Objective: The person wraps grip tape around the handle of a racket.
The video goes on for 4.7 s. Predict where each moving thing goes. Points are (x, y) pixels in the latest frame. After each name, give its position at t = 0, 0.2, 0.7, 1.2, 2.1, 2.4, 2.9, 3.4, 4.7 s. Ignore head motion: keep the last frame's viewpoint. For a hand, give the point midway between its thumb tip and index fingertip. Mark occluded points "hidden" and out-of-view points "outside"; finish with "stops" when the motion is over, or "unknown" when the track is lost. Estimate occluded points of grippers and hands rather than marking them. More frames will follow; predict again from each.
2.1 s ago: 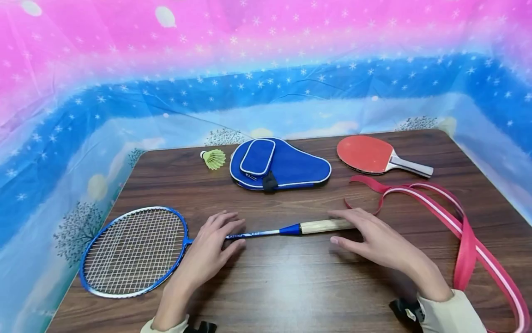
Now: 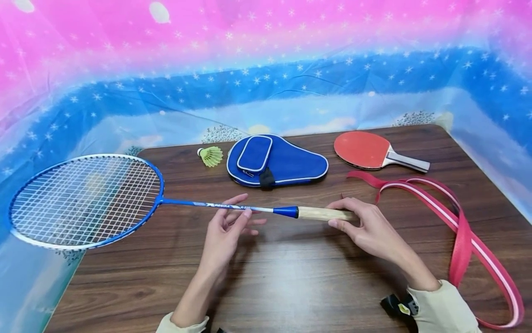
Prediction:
blue and white badminton racket: (199, 203) (198, 204) (192, 211) (187, 214) stops
red grip tape strip: (459, 226) (459, 226) (459, 226) (459, 226) (459, 226) (459, 226) (458, 226) (457, 224) (420, 234)
left hand: (245, 201) (246, 201) (252, 205) (254, 214) (249, 213) stops
right hand: (320, 214) (319, 215) (316, 219) (312, 223) (308, 224) (308, 225) (345, 175) (346, 171) (287, 219)

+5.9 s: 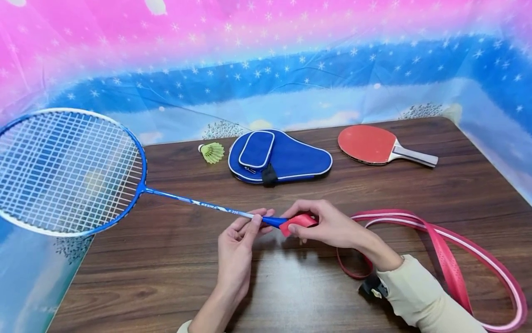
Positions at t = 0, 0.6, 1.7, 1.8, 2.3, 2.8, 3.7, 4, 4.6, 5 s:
blue and white badminton racket: (185, 200) (189, 194) (195, 213) (197, 212) (200, 201) (200, 201) (204, 198) (207, 196) (210, 190) (212, 189)
left hand: (258, 210) (278, 218) (281, 228) (281, 228) (285, 227) stops
right hand: (280, 222) (280, 225) (287, 230) (291, 231) (295, 225) stops

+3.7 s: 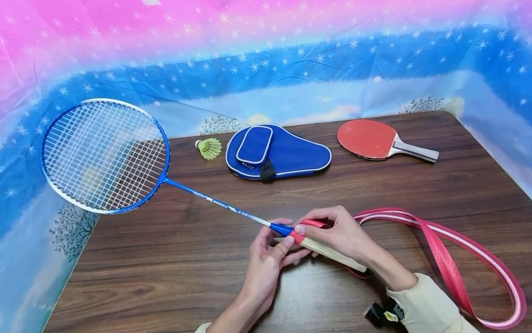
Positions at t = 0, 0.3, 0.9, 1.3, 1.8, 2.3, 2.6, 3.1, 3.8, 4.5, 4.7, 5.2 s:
blue and white badminton racket: (200, 195) (203, 193) (206, 188) (208, 187) (209, 194) (207, 205) (204, 213) (205, 209) (202, 205) stops
right hand: (290, 226) (291, 226) (291, 222) (291, 223) (291, 225) (289, 230) (290, 231) (296, 227) (297, 226) (305, 220) stops

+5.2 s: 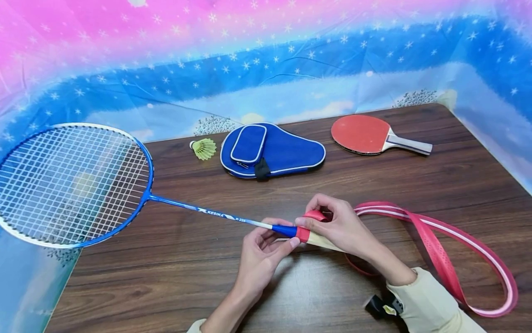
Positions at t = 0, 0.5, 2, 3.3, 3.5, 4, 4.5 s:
red grip tape strip: (417, 220) (412, 221) (411, 222) (406, 222) (405, 222) (398, 228) (397, 229)
right hand: (297, 216) (293, 219) (291, 223) (294, 218) (293, 220) (291, 225) (291, 230)

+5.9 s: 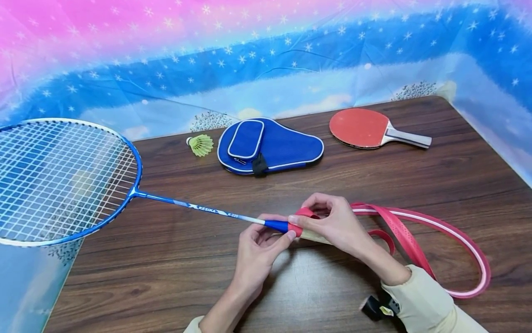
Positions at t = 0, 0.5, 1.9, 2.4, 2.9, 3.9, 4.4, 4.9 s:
blue and white badminton racket: (180, 203) (181, 200) (190, 194) (190, 191) (188, 189) (192, 194) (191, 193) (185, 191)
red grip tape strip: (396, 225) (396, 225) (393, 227) (388, 231) stops

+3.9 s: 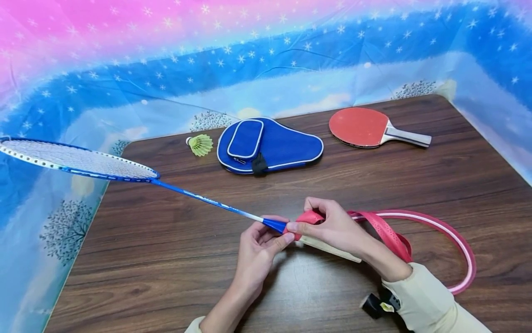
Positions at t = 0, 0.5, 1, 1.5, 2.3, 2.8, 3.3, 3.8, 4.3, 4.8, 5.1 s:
blue and white badminton racket: (192, 195) (191, 194) (185, 192) (185, 192) (187, 190) (191, 188) (192, 187) (191, 190) (191, 190) (196, 173) (192, 173)
left hand: (285, 225) (285, 225) (285, 223) (287, 221) (285, 225) (284, 225) (283, 225) (281, 222) (278, 216) (281, 216) (283, 218)
right hand: (294, 222) (296, 214) (293, 215) (293, 213) (295, 215) (295, 222) (292, 222) (286, 220) (285, 219) stops

